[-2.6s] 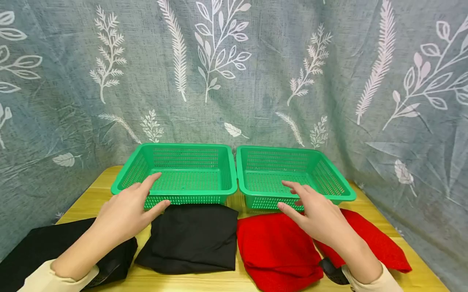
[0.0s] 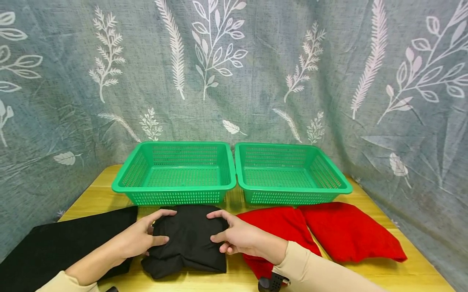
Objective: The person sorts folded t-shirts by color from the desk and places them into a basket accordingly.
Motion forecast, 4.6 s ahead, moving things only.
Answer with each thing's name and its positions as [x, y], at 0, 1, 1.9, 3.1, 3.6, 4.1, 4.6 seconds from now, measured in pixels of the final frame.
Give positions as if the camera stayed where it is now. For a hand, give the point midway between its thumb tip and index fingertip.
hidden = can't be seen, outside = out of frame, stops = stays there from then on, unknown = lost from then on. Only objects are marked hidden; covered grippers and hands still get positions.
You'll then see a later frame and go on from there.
small folded black t-shirt: [187, 240] [188, 238] [189, 224] [184, 182] [183, 173] [184, 166] [184, 164]
left hand: [181, 222] [179, 223] [178, 210] [174, 169] [173, 162] [174, 157] [175, 155]
right hand: [214, 223] [216, 221] [222, 209] [217, 171] [214, 163] [212, 157] [211, 155]

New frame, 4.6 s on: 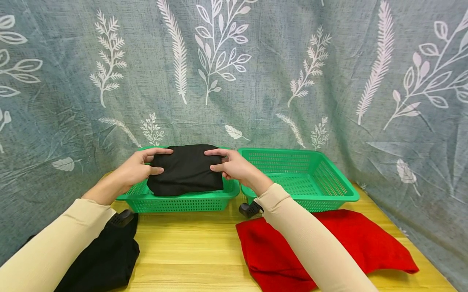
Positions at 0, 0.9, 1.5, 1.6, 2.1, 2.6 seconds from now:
small folded black t-shirt: [186, 170] [185, 173] [190, 180] stops
left hand: [176, 160] [176, 165] [170, 168] [169, 169] [173, 169] [167, 171]
right hand: [214, 160] [210, 165] [217, 166] [219, 167] [219, 168] [213, 172]

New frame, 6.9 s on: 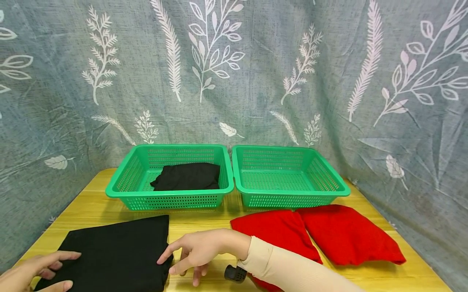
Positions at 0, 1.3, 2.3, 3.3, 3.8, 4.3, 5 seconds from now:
large folded black t-shirt: [111, 258] [144, 257] stops
right hand: [174, 262] [206, 260] [193, 245] [185, 249] stops

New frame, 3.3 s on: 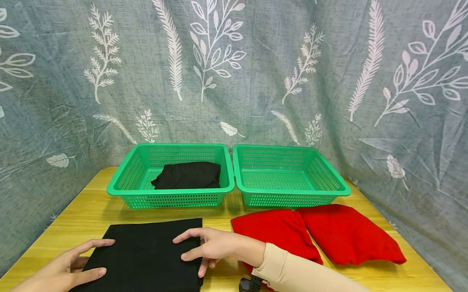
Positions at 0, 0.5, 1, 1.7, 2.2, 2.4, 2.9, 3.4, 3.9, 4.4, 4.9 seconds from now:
large folded black t-shirt: [146, 257] [147, 257] [147, 257] [148, 257] [148, 257] [149, 256] [150, 254] [151, 249] [153, 245] [156, 241] [160, 230]
left hand: [125, 247] [124, 249] [127, 250] [130, 251] [130, 252] [130, 251] [132, 248] [133, 242] [133, 237] [135, 230] [138, 219]
right hand: [186, 247] [185, 248] [185, 249] [184, 249] [185, 249] [185, 249] [186, 248] [189, 241] [192, 235] [196, 229] [201, 220]

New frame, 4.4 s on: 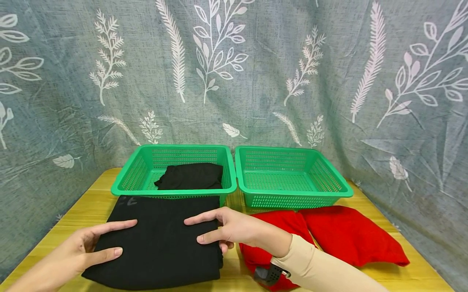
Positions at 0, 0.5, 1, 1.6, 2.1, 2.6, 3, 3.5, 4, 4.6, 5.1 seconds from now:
large folded black t-shirt: [159, 240] [163, 230] [167, 220] [172, 207] [175, 198] [177, 188] [179, 181] [180, 171] [182, 163] stops
left hand: [139, 230] [141, 219] [146, 210] [152, 198] [154, 189] [158, 180] [160, 173] [163, 165] [165, 160] [167, 157] [165, 162]
right hand: [198, 229] [204, 220] [209, 212] [212, 200] [214, 191] [215, 181] [215, 173] [215, 164] [216, 158] [213, 153] [212, 158]

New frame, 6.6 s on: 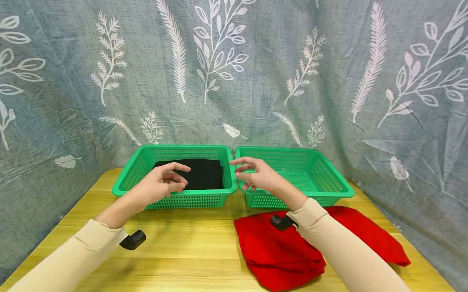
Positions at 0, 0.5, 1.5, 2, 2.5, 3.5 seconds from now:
folded red t-shirt: [278, 249] [278, 249] [278, 249] [279, 249] [273, 251] [254, 258]
left hand: [196, 177] [216, 196] [255, 239] [260, 250] [252, 249] [229, 244]
right hand: [238, 168] [253, 183] [290, 215] [300, 233] [294, 240] [284, 254]

